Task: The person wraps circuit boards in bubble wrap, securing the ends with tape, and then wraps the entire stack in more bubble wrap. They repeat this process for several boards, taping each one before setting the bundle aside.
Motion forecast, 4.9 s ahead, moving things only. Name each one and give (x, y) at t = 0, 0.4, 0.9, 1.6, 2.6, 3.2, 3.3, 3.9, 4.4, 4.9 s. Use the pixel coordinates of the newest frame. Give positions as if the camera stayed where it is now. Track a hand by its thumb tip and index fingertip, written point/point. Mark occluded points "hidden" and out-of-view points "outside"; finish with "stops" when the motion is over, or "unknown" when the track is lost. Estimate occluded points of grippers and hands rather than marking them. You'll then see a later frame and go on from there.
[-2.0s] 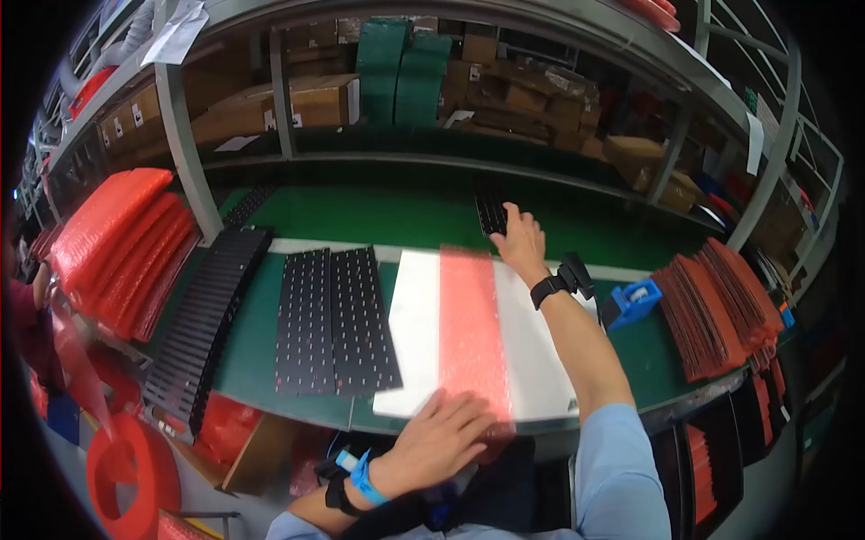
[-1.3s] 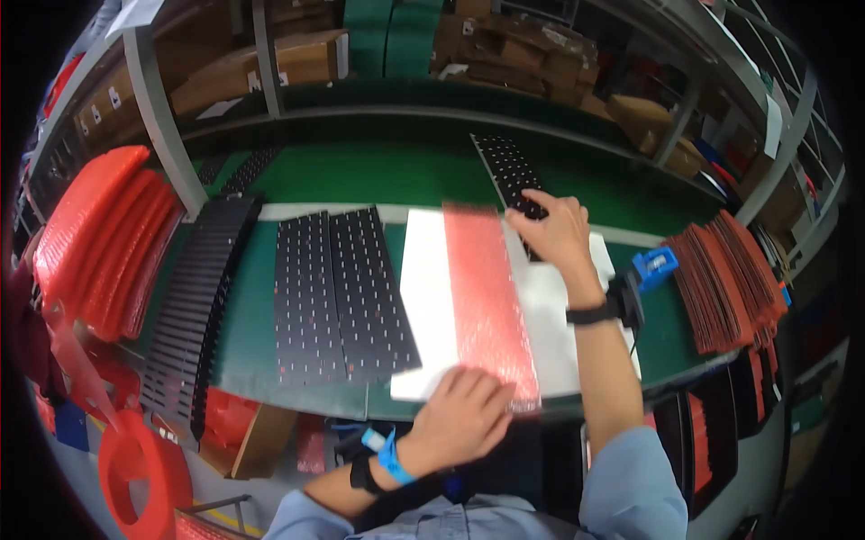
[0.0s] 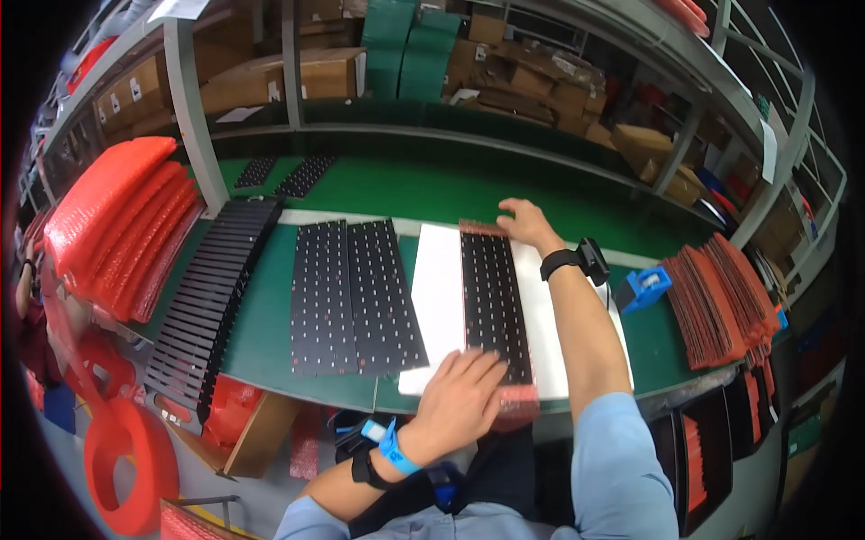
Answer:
red bubble wrap strip (bundle wrapping): (495, 317) (489, 319) (484, 324) (497, 337) (488, 278) (488, 318) (475, 317) (490, 392) (510, 389) (506, 302)
black circuit board: (304, 175) (304, 175) (304, 175) (304, 175) (382, 178) (481, 211) (498, 269) (487, 296) (496, 305) (500, 276)
left hand: (498, 393)/(503, 367) (490, 395)/(493, 370) (484, 395)/(491, 371) (481, 390)/(488, 375) (489, 433)/(493, 396) (484, 408)/(495, 375) (477, 407)/(489, 378) (462, 398)/(470, 377) (499, 409)/(504, 370) (498, 407)/(505, 371)
right hand: (501, 216)/(503, 207) (482, 224)/(482, 225) (476, 241)/(477, 237) (543, 307)/(542, 300) (359, 189)/(379, 176) (475, 252)/(488, 224) (487, 309)/(502, 276) (466, 336)/(485, 305) (479, 234)/(481, 218) (497, 205)/(492, 184)

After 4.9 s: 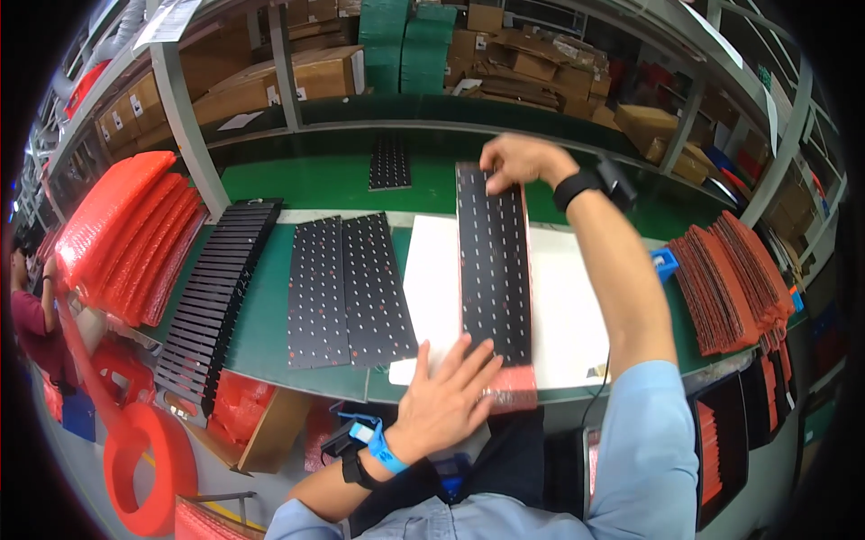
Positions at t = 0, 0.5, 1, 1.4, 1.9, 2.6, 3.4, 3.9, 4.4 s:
red bubble wrap strip (bundle wrapping): (500, 290) (489, 297) (479, 294) (471, 294) (456, 300) (455, 361) (482, 301) (485, 278) (495, 311)
black circuit board: (389, 162) (389, 162) (389, 162) (389, 162) (442, 159) (459, 288) (471, 285) (482, 263) (509, 213)
left hand: (491, 399)/(498, 361) (472, 408)/(488, 387) (463, 427)/(467, 420) (476, 445)/(484, 432) (457, 456)/(475, 440) (435, 407)/(448, 406) (492, 393)/(505, 360) (478, 399)/(494, 376) (462, 393)/(471, 381)
right hand: (488, 192)/(483, 170) (504, 347)/(494, 341) (474, 367)/(484, 335) (487, 364)/(484, 326) (432, 178)/(451, 166) (463, 325)/(490, 297) (483, 213)/(491, 188) (478, 197)/(474, 173) (541, 155)/(547, 120)

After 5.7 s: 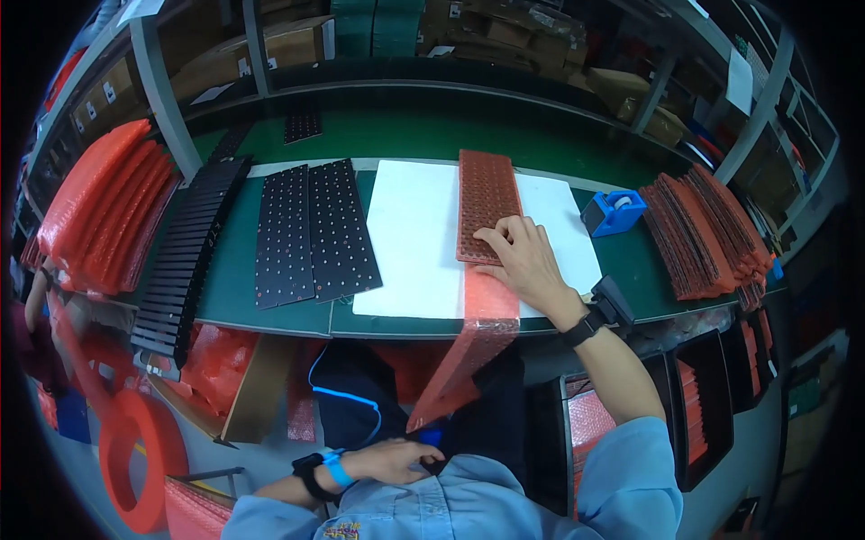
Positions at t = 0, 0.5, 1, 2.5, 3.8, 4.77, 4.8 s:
red bubble wrap strip (bundle wrapping): (488, 223) (490, 242) (494, 231) (493, 229) (499, 233) (490, 221) (488, 221)
black circuit board: (303, 126) (303, 126) (303, 126) (420, 113) (506, 164) hidden hidden
left hand: (426, 474)/(431, 466) (446, 335)/(431, 328) (470, 366)/(480, 367) (446, 403)/(459, 367) (495, 298)/(509, 262) (470, 332)/(479, 317) (469, 335)/(478, 322)
right hand: (486, 264)/(483, 235) (496, 236)/(498, 207) (490, 272)/(492, 233) (494, 206)/(519, 178) (499, 162)/(507, 145) (498, 268)/(496, 249) (495, 277)/(495, 256)

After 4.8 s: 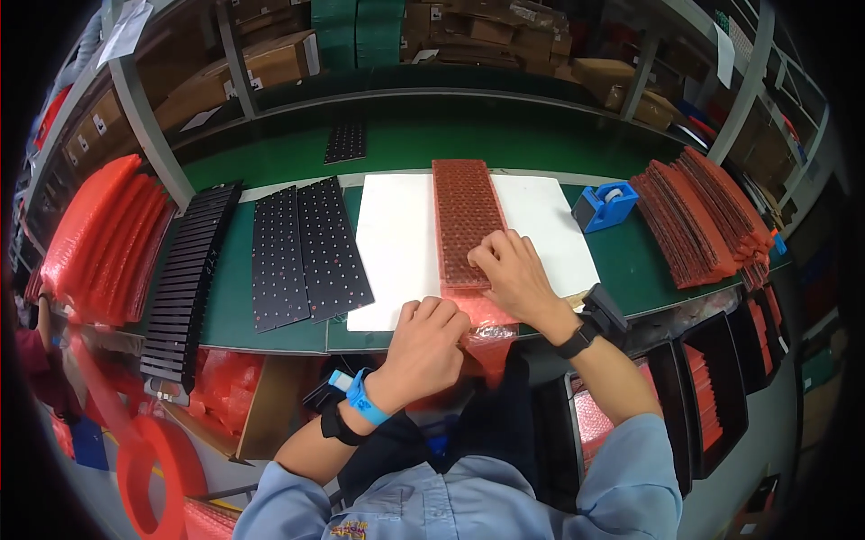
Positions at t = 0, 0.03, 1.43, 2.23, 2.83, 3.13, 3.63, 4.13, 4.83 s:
red bubble wrap strip (bundle wrapping): (468, 227) (466, 227) (457, 229) (461, 290) (470, 239) (468, 244) (460, 247) (454, 230) (448, 241)
black circuit board: (345, 142) (345, 142) (376, 108) (418, 207) (465, 191) (469, 160) (492, 188) (491, 216) (500, 259)
left hand: (458, 340)/(466, 324) (458, 342)/(466, 329) (425, 347)/(425, 344) (436, 317)/(441, 301) (472, 317)/(489, 294) (444, 342)/(466, 323) (453, 349)/(466, 336) (444, 376)/(453, 374) (430, 467)/(436, 460)
right hand: (482, 273)/(477, 254) (480, 281)/(477, 261) (431, 145)/(448, 123) (449, 219)/(476, 192) (458, 169)/(451, 158) (460, 97)/(451, 71) (499, 110)/(500, 70) (481, 132)/(477, 100) (477, 171)/(471, 149)

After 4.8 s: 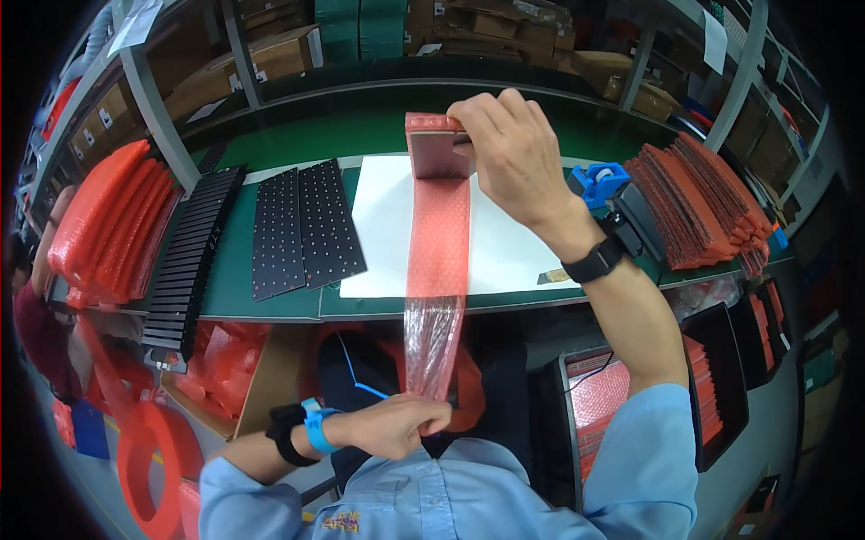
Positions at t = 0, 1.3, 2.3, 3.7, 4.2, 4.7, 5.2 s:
red bubble wrap strip (bundle wrapping): (439, 209) (452, 223) (437, 196) (428, 171) (424, 174) (431, 167) (437, 166)
small knife with tan handle: (553, 277) (553, 277) (559, 274) (415, 244) (498, 237) (527, 248) (554, 258)
left hand: (420, 438)/(425, 430) (477, 350)/(495, 326) (441, 242)/(456, 221) (424, 322)/(431, 310) (428, 429)/(433, 424) (426, 201)/(418, 189) (436, 193)/(420, 199)
right hand: (465, 144)/(458, 121) (469, 287)/(450, 259) (559, 271)/(555, 256) (419, 246)/(406, 241) (484, 255)/(477, 231) (459, 194)/(457, 197) (603, 178)/(591, 183)

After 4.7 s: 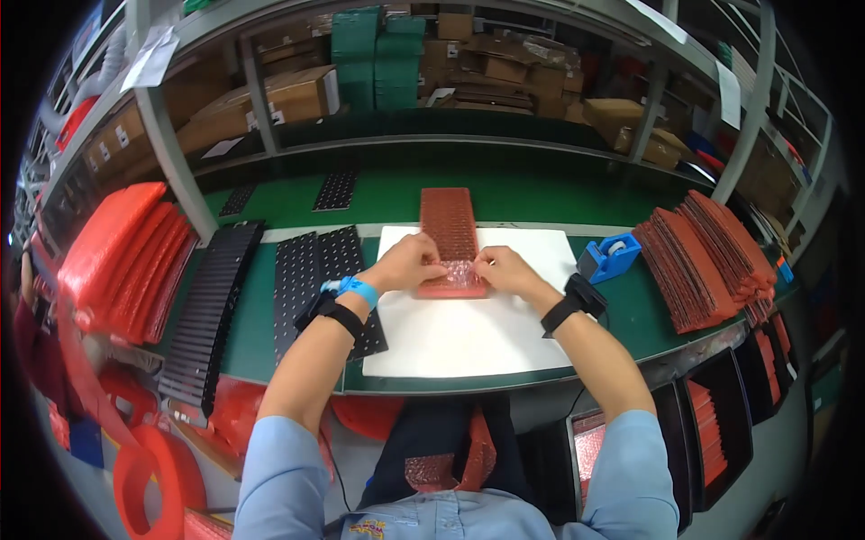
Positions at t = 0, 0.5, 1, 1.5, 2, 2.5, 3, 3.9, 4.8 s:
red bubble wrap strip (bundle wrapping): (450, 240) (455, 238) (448, 240) (454, 240) (446, 238) (452, 239) (457, 238) (523, 268) (699, 197)
small knife with tan handle: (542, 324) (567, 332) stops
blue tape dispenser: (608, 256) (608, 256) (615, 248) (626, 247) stops
left hand: (445, 275)/(437, 262) (454, 265)/(438, 270) (450, 268)/(435, 273) (453, 266)/(439, 270) (449, 269)/(436, 272) (449, 273)/(439, 273) (453, 270)/(441, 271) (520, 290)/(511, 240) (482, 367)/(494, 321)
right hand: (477, 266)/(474, 268) (615, 243)/(603, 247) (622, 239)/(621, 241) (624, 263)/(622, 265) (478, 279)/(486, 279) (466, 281)/(467, 258) (467, 234)/(483, 228) (548, 274)/(514, 275) (705, 231)/(715, 216)

